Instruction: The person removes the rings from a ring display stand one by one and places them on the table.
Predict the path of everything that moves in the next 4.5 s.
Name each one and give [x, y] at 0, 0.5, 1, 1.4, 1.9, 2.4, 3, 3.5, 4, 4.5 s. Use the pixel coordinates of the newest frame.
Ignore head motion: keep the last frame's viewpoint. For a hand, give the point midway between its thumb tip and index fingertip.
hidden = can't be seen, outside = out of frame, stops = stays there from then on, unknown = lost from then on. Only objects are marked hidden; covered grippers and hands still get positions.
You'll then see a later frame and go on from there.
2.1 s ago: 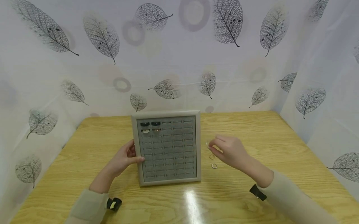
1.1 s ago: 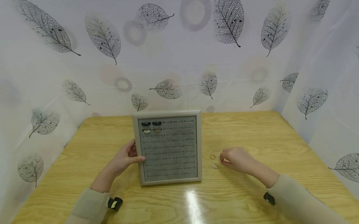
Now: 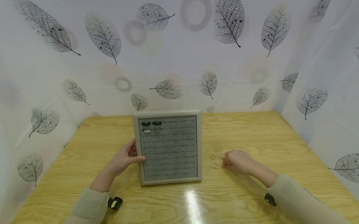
right hand: [225, 168] [223, 164] [220, 155] [212, 150] [193, 143] [173, 133] [159, 124] [157, 124] [158, 124] [160, 125]

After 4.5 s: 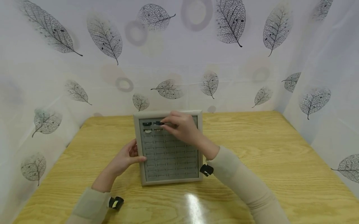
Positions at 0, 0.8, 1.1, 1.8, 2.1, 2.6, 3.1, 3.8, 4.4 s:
black ring: [160, 123] [181, 135] [188, 138] [202, 146] [210, 152] [215, 167] [218, 175] stops
right hand: [161, 125] [182, 137] [188, 140] [203, 149] [211, 155] [216, 170] [220, 177] [221, 181] [221, 181]

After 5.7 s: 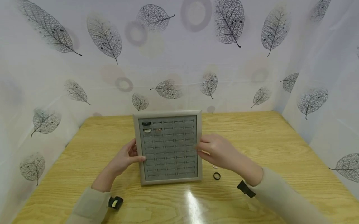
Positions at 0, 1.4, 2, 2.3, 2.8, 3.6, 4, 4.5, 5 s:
gold ring: [158, 130] [157, 130] [157, 130] [158, 131] [165, 136] [209, 150] [222, 161] [227, 171] [228, 174]
right hand: [196, 152] [158, 130] [157, 131] [158, 132] [164, 137] [211, 153] [222, 163] [227, 174] [229, 178]

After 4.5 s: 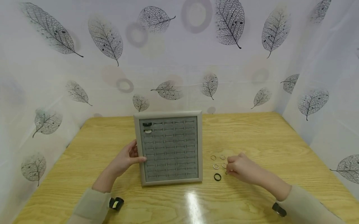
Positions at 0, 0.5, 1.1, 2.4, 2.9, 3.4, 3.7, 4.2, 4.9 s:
right hand: [228, 175] [230, 179] [229, 178] [203, 157] [177, 143] [154, 131] [147, 126] stops

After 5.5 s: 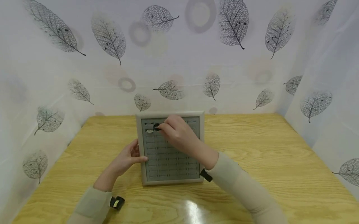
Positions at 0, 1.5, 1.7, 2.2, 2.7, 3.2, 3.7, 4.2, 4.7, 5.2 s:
dark green-black ring: [157, 127] [221, 181] [221, 186] [222, 191] [222, 191] stops
right hand: [159, 128] [225, 182] [223, 186] [225, 192] [224, 192] [217, 173] [203, 158] [182, 146] [159, 138] [149, 134]

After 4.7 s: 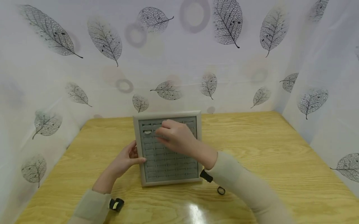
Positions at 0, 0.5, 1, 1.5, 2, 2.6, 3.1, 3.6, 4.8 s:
wide silver ring: [148, 132] [146, 132] [146, 132] [147, 132] [162, 142] [210, 147] [227, 153] [229, 174] [230, 185]
right hand: [155, 137] [146, 134] [146, 133] [147, 133] [162, 142] [210, 151] [227, 159] [229, 178] [231, 186]

